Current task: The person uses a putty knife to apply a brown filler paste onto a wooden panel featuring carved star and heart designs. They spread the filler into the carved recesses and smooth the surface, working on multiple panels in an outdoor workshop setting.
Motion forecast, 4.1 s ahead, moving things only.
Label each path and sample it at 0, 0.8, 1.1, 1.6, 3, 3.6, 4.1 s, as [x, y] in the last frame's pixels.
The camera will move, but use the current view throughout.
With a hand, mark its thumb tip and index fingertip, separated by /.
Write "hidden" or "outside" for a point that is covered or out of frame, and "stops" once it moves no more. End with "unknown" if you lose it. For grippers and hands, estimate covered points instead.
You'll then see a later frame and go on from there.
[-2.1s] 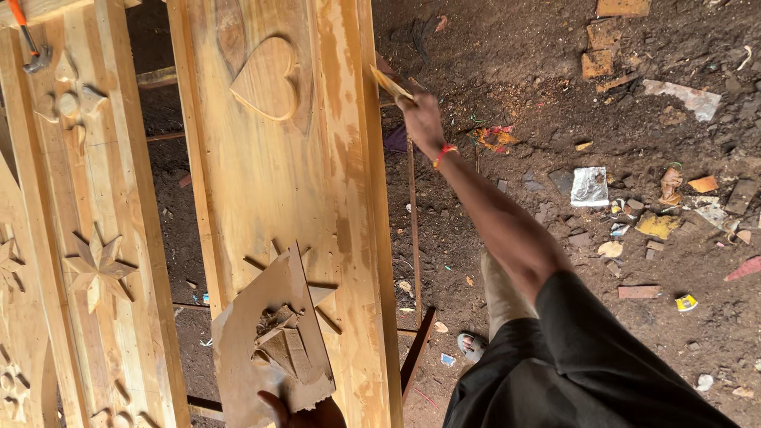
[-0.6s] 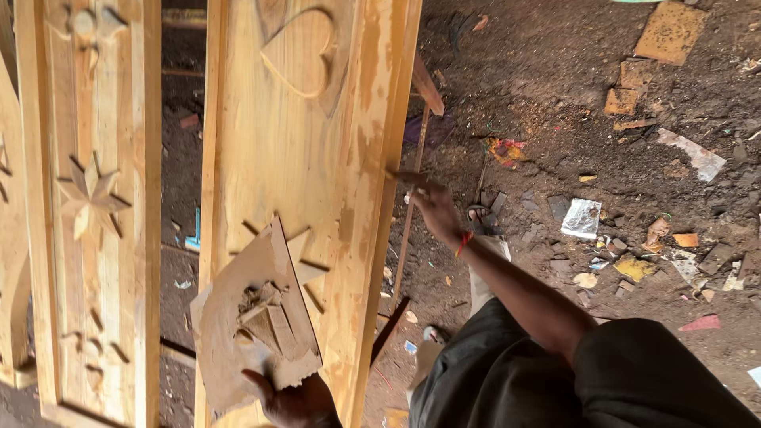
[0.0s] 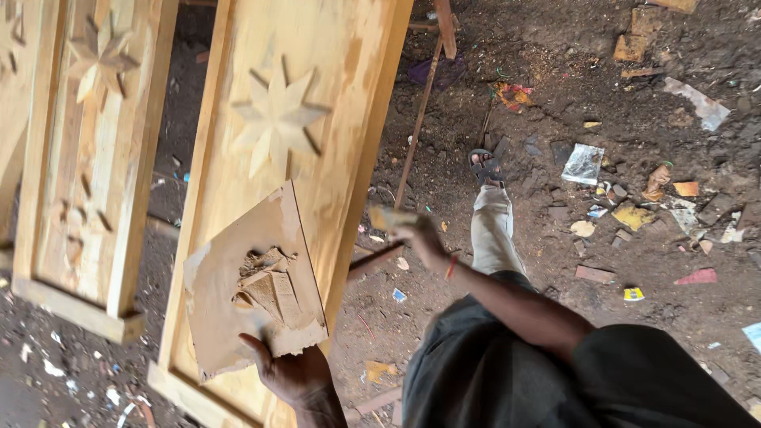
flat mixing board with brown filler paste: [254, 285] outside [249, 385] [252, 354] [186, 277] [188, 269] [186, 292]
small flat putty knife blade: [392, 220] [472, 243] [471, 189] [452, 137] [444, 149] [394, 137] [409, 155]
left hand: [241, 339]/[259, 304] outside/[278, 424] [262, 414]/[269, 381] [268, 384]/[273, 351] [183, 327]/[199, 305] [170, 320]/[199, 287] [163, 346]/[194, 313]
right hand: [394, 226]/[386, 212] [477, 246]/[471, 234] [474, 193]/[464, 174] [456, 138]/[455, 128] [453, 156]/[444, 147] [398, 149]/[396, 148] [415, 153]/[417, 153]

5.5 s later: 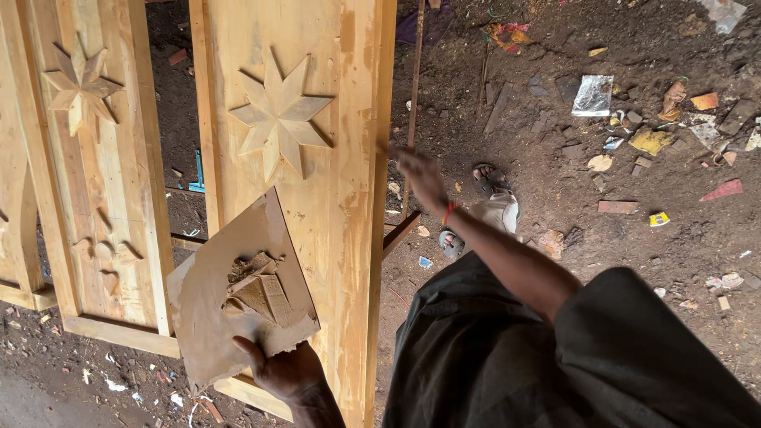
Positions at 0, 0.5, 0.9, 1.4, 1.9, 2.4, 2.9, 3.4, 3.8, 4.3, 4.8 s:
flat mixing board with brown filler paste: [244, 291] [250, 241] [237, 210] [237, 179] [236, 167] [247, 152] [233, 113] [242, 4] outside outside outside
small flat putty knife blade: [397, 153] [410, 53] [395, 88] [414, 65] [420, 61] outside outside outside outside outside outside
left hand: [235, 341]/[251, 306] [237, 288]/[255, 259] [228, 254]/[246, 225] [222, 222]/[246, 198] [221, 208]/[248, 184] [231, 189]/[251, 177] [219, 150]/[244, 133] [218, 41]/[248, 31] outside outside [229, 2]/outside
right hand: [402, 161]/[391, 154] [414, 61]/[416, 73] [406, 77]/[398, 64] [412, 64]/[404, 54] [424, 64]/[415, 51] outside outside outside outside outside outside

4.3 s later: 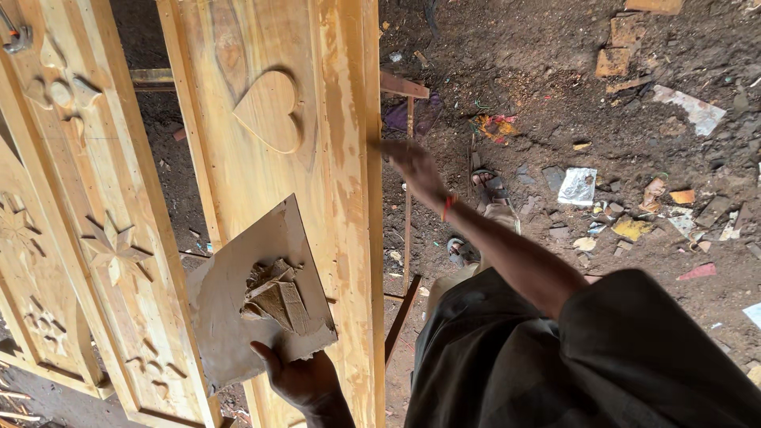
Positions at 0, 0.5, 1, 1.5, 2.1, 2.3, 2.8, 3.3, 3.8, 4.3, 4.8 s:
flat mixing board with brown filler paste: [262, 297] [265, 293] [268, 287] [269, 285] [275, 283] [268, 283] [274, 290] [276, 289] [268, 286] [248, 291] [244, 252]
small flat putty knife blade: [385, 146] [398, 137] [379, 140] [394, 81] [379, 68] [402, 136] [384, 128] [404, 23] [401, 42] [395, 144] [385, 86]
left hand: [253, 348]/[274, 314] [254, 345]/[275, 313] [258, 337]/[279, 305] [265, 339]/[288, 313] [264, 335]/[293, 309] [261, 333]/[286, 307] [269, 343]/[295, 320] [267, 341]/[290, 312] [261, 334]/[280, 304] [241, 338]/[263, 307] [232, 296]/[250, 267]
right hand: [391, 148]/[377, 142] [397, 142]/[386, 137] [382, 145]/[367, 127] [402, 88]/[387, 79] [386, 86]/[379, 66] [401, 123]/[385, 112] [385, 130]/[372, 124] [410, 46]/[408, 30] [406, 51]/[401, 43] [403, 141]/[389, 136] [396, 80]/[377, 59]

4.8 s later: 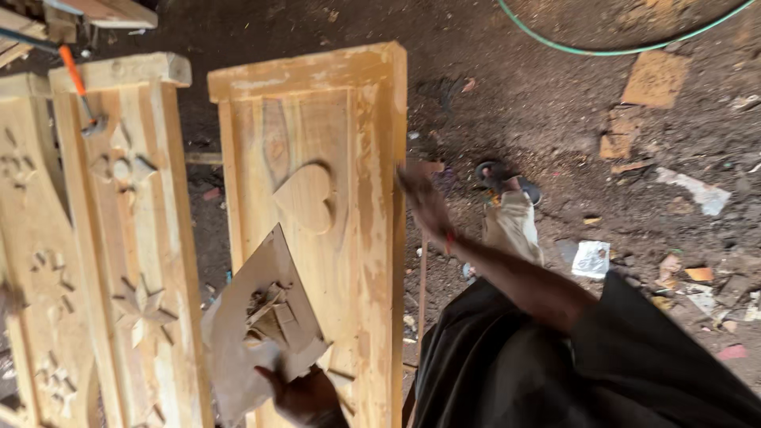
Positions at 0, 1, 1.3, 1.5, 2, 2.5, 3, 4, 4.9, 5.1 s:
flat mixing board with brown filler paste: [264, 327] [261, 293] [267, 286] [266, 286] [266, 278] [272, 271] [274, 265] [285, 340] [296, 376] [299, 396]
small flat putty knife blade: [407, 178] [419, 164] [428, 133] [417, 89] [413, 76] [401, 110] [433, 103] [396, 97] [401, 194] [398, 303]
left hand: [250, 373]/[268, 342] [249, 341]/[274, 317] [254, 333]/[277, 309] [255, 332]/[277, 305] [254, 326]/[279, 301] [260, 320]/[283, 295] [261, 314]/[285, 289] [281, 381]/[294, 353] [299, 419]/[315, 383] outside/[314, 399]
right hand: [417, 174]/[401, 156] [417, 170]/[405, 165] [432, 143]/[424, 133] [415, 99]/[413, 85] [422, 90]/[412, 78] [412, 100]/[403, 86] [429, 99]/[415, 87] [402, 105]/[399, 104] [403, 202]/[393, 201] [396, 293]/[384, 291]

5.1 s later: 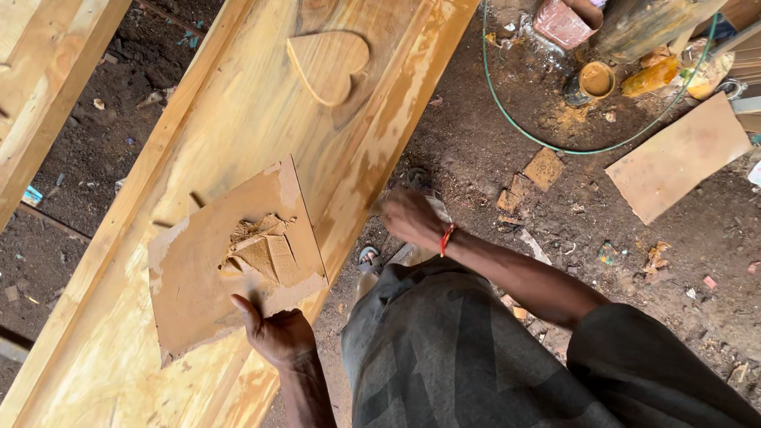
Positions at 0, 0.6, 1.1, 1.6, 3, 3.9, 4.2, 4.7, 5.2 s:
flat mixing board with brown filler paste: [238, 259] [206, 378] outside outside outside outside outside outside outside
small flat putty knife blade: [384, 204] [349, 238] [365, 256] [360, 253] [332, 304] [374, 212] [344, 282] outside outside
left hand: [232, 300]/[247, 274] outside/[230, 387] outside outside outside outside outside outside outside
right hand: [387, 194]/[373, 189] [352, 250]/[336, 241] [370, 263]/[368, 265] [359, 262]/[358, 250] [333, 315]/[328, 314] [374, 222]/[373, 218] [341, 287]/[341, 276] outside outside

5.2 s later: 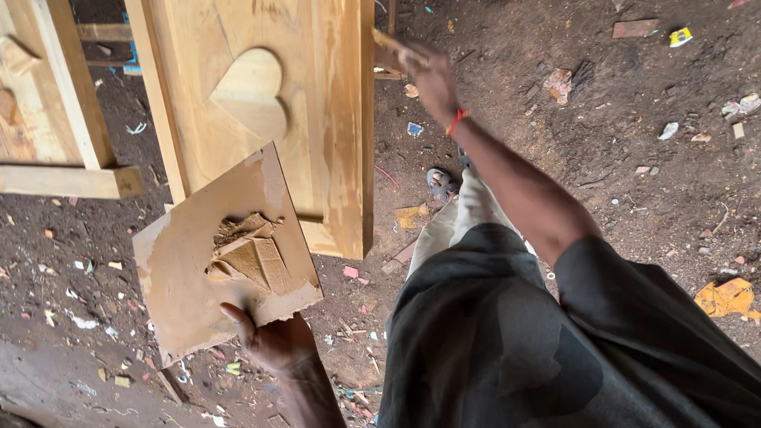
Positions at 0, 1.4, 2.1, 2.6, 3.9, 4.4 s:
flat mixing board with brown filler paste: [227, 256] [237, 376] [236, 377] [245, 362] [239, 352] [246, 349]
small flat putty knife blade: [398, 48] [384, 225] [386, 217] [381, 281] [385, 228] [370, 237]
left hand: [222, 310]/[238, 271] [229, 425]/[235, 384] outside/[233, 388] [236, 413]/[240, 373] [231, 401]/[236, 364] [234, 399]/[240, 358]
right hand: [404, 64]/[396, 51] [389, 235]/[381, 225] [385, 226]/[377, 217] [376, 280]/[369, 271] [383, 237]/[374, 229] [378, 244]/[376, 240]

